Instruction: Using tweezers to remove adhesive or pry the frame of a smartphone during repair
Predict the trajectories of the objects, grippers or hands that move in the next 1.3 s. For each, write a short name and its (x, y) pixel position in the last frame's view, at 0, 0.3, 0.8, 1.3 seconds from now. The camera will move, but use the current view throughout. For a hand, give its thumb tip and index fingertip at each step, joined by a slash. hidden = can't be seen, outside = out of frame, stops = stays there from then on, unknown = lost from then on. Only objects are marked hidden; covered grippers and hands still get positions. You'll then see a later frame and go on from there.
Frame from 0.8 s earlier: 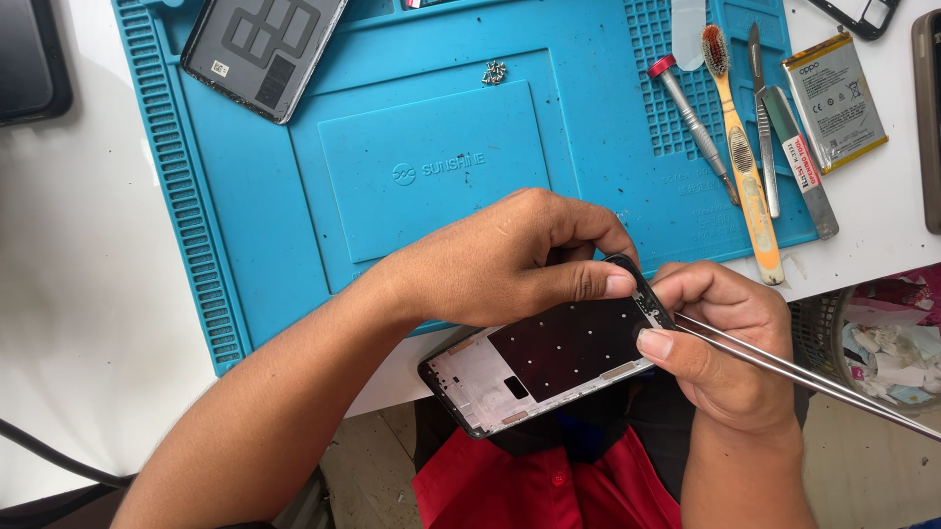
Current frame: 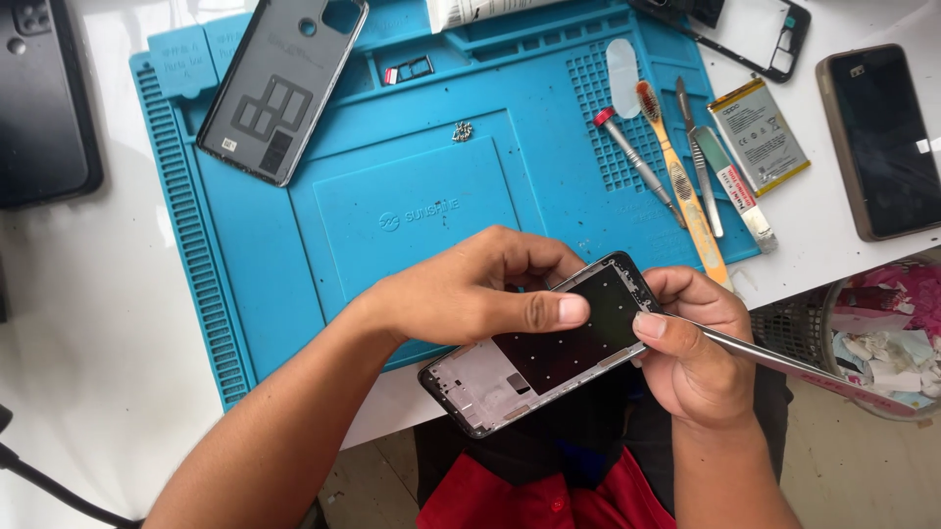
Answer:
smartphone mid-frame with black center panel: (540, 347) (556, 312) (597, 324) (623, 332)
long metal tweezers: (787, 366) (806, 370) (853, 455) (856, 477)
left hand: (579, 305)/(585, 315) (537, 215)/(604, 253) (543, 193)/(592, 244) (545, 200)/(591, 244)
right hand: (647, 322)/(639, 290) (676, 299)/(671, 268) (722, 354)/(726, 308) (739, 377)/(750, 337)

